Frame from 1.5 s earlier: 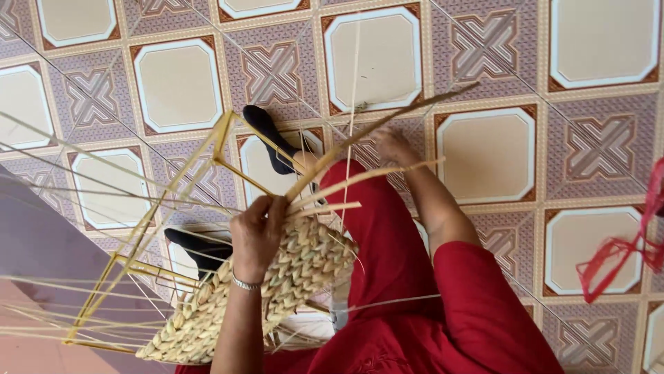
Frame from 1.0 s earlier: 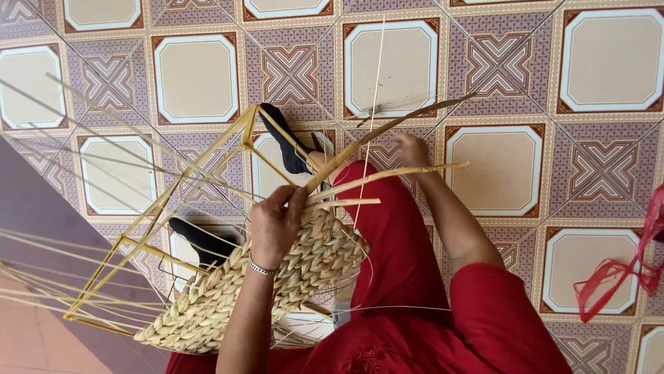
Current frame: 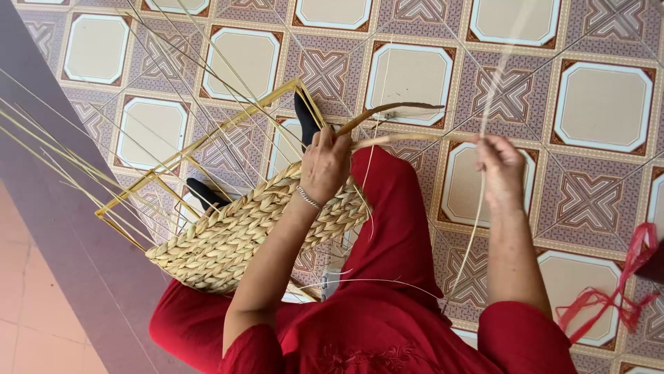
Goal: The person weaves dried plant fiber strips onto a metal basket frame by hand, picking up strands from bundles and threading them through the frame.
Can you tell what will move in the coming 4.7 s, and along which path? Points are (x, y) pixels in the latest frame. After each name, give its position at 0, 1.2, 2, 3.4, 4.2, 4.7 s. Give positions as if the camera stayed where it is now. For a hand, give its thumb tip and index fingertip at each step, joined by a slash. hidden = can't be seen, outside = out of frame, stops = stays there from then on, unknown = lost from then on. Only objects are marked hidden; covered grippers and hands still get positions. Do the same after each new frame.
partly woven basket on yellow metal frame: (239, 203) (260, 200) (267, 190) (266, 194) (268, 191) (267, 188)
thin pale reed stick: (485, 156) (358, 114) hidden hidden hidden hidden
brown-tipped dried fiber strip: (379, 108) (418, 132) (360, 248) (328, 272) (333, 256) (308, 242)
left hand: (347, 148)/(346, 140) (389, 150)/(384, 137) (348, 135)/(351, 133) (365, 160)/(365, 148) (359, 151)/(332, 126) (350, 159)/(346, 150)
right hand: (479, 143)/(475, 139) (407, 225)/(395, 212) (377, 163)/(391, 140) (369, 130)/(370, 126) (374, 128)/(362, 132) (373, 124)/(372, 123)

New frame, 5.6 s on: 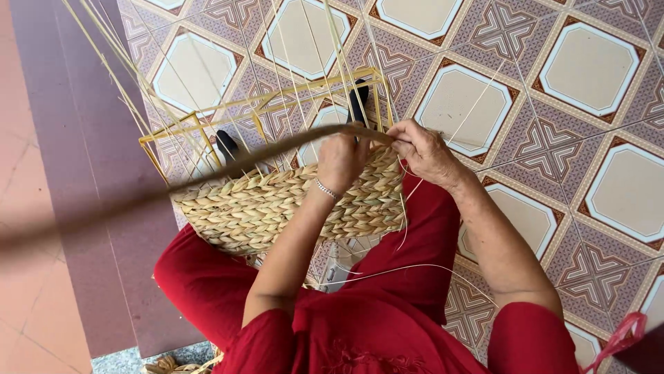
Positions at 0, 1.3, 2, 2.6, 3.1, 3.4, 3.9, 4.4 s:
partly woven basket on yellow metal frame: (278, 182) (279, 174) (288, 180) (283, 184) (336, 166) (366, 159) (379, 151) (365, 159)
brown-tipped dried fiber strip: (239, 166) (254, 185) (255, 201) (343, 236) (371, 246) (414, 239) (424, 227) (399, 238)
long tan dried fiber strip: hidden hidden hidden hidden hidden hidden (234, 290) (196, 220)
left hand: (368, 137)/(363, 131) (345, 176)/(344, 150) (370, 136)/(364, 122) (337, 167)/(333, 156) (225, 210)/(220, 202) (158, 280)/(157, 277) (239, 249)/(239, 246) (202, 228)/(197, 222)
right hand: (394, 145)/(391, 135) (379, 127)/(385, 123) (385, 151)/(380, 146) (370, 153)/(368, 154) (412, 143)/(414, 150) (459, 153)/(460, 159) (466, 152)/(469, 159) (454, 158)/(451, 154)

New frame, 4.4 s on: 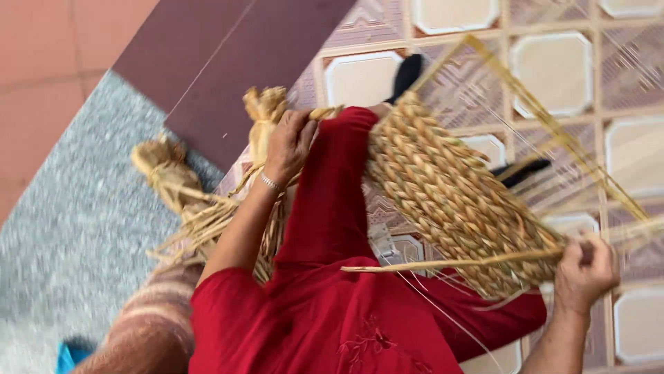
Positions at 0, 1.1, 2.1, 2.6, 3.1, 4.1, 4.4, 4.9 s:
partly woven basket on yellow metal frame: (482, 177) (441, 167) (448, 170) (441, 162) (447, 163) (448, 164) (452, 167) (454, 169)
brown-tipped dried fiber strip: (456, 262) (425, 258) (487, 154) (433, 232) (489, 177) (367, 207) (450, 206) (377, 209)
long tan dried fiber strip: (316, 113) (424, 156) (349, 201) (354, 186) (408, 119) (400, 117) (356, 179) (375, 164)
left hand: (314, 126)/(312, 115) (501, 228)/(536, 214) (513, 205)/(521, 200) (483, 204)/(487, 192) (503, 175)/(524, 176) (493, 195)/(513, 168) (443, 195)/(442, 182) (463, 194)/(455, 190)
right hand: (577, 243)/(578, 239) (542, 192)/(558, 188) (519, 190)/(522, 190) (527, 181)/(536, 178) (516, 192)/(515, 187) (512, 191)/(510, 190) (523, 183)/(521, 188) (508, 192)/(509, 181)

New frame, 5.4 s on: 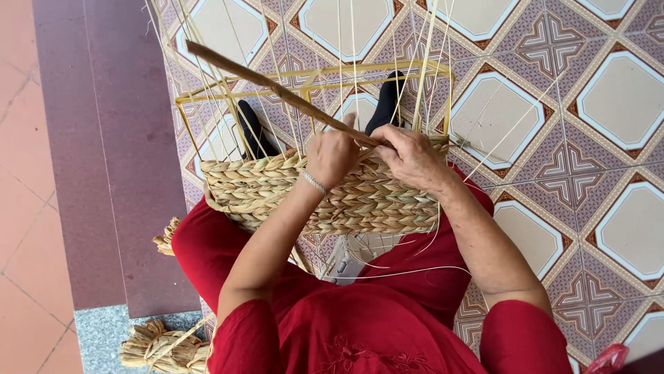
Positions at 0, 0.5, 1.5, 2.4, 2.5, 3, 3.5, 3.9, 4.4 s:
partly woven basket on yellow metal frame: (320, 159) (322, 153) (332, 160) (335, 166) (331, 167) (325, 166) (324, 164) (326, 165) (331, 164)
brown-tipped dried fiber strip: (285, 96) (272, 138) (283, 175) (348, 178) (271, 264) (319, 180) (252, 198) (262, 128) (274, 154)
long tan dried fiber strip: (213, 203) (226, 228) (288, 166) (227, 131) (225, 144) (215, 214) (203, 197) (206, 204) (273, 267)
left hand: (362, 135)/(355, 124) (361, 169)/(364, 152) (274, 179)/(276, 170) (344, 191)/(352, 190) (350, 206)/(342, 180) (306, 208)/(301, 191) (282, 171)/(286, 167) (323, 154)/(316, 135) (350, 188)/(346, 176)
right hand: (376, 149)/(375, 141) (367, 144)/(371, 140) (367, 155)/(360, 142) (357, 147)/(353, 140) (354, 152)/(350, 149) (346, 141)/(350, 141) (353, 164)/(338, 154) (345, 157)/(344, 149) (343, 157)/(338, 152)

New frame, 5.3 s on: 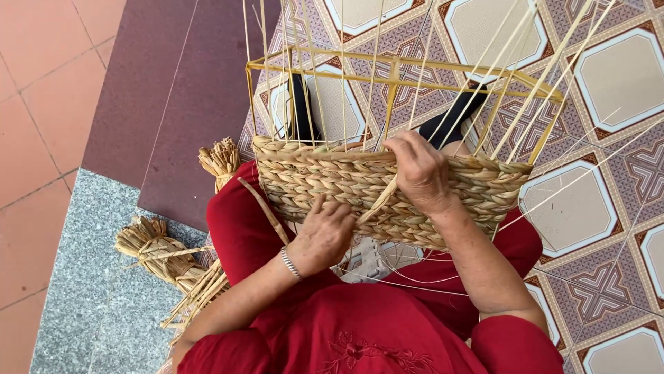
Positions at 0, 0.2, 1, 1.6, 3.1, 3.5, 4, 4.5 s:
partly woven basket on yellow metal frame: (392, 159) (393, 160) (391, 166) (390, 159) (370, 155) (380, 156) (390, 158) (393, 155)
brown-tipped dried fiber strip: (332, 157) (322, 161) (335, 170) (345, 176) (300, 158) (334, 110) (311, 128) (336, 154)
long tan dried fiber strip: (290, 244) (306, 187) (342, 67) (401, 91) (310, 155) (264, 164) (278, 212) (314, 199)
left hand: (352, 227)/(348, 216) (312, 193)/(296, 195) (382, 132)/(389, 108) (321, 163)/(318, 158) (293, 159)/(285, 155) (330, 132)/(327, 122) (352, 163)/(356, 157) (314, 160)/(315, 152)
right hand: (395, 144)/(390, 139) (388, 167)/(386, 156) (376, 155)/(388, 153) (374, 141)/(383, 131) (364, 143)/(356, 139) (371, 144)/(368, 140) (370, 139)/(365, 135) (366, 140)/(368, 138)

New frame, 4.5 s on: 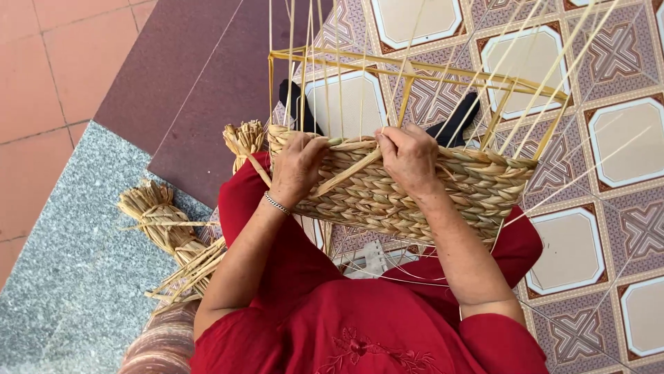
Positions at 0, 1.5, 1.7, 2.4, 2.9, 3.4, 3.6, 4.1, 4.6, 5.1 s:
partly woven basket on yellow metal frame: (403, 153) (388, 134) (392, 134) (373, 145) (355, 145) (340, 141) (338, 136) (348, 134) (340, 149) (330, 147)
long tan dried fiber strip: (322, 189) (370, 170) (373, 169) (322, 179) (297, 168) (300, 167) (306, 162) (283, 169) (233, 110) (200, 148)
long pale dried fiber strip: hidden (208, 205) (208, 205) (186, 198) (160, 165) (167, 164) (149, 148) (170, 171) (172, 212) (208, 280)
left hand: (325, 151)/(326, 143) (232, 209)/(198, 192) (236, 210)/(199, 193) (184, 201)/(181, 196) (293, 151)/(286, 146) (308, 145)/(301, 134) (313, 139)/(304, 137) (279, 175)/(272, 171) (269, 140)/(269, 138) (233, 165)/(255, 166)
right hand: (378, 136)/(380, 134) (417, 131)/(418, 127) (421, 128)/(422, 123) (378, 130)/(382, 125) (336, 136)/(338, 131) (320, 150)/(316, 144) (321, 138)/(318, 134) (315, 118)/(307, 109) (304, 142)/(298, 139) (288, 141)/(279, 136)

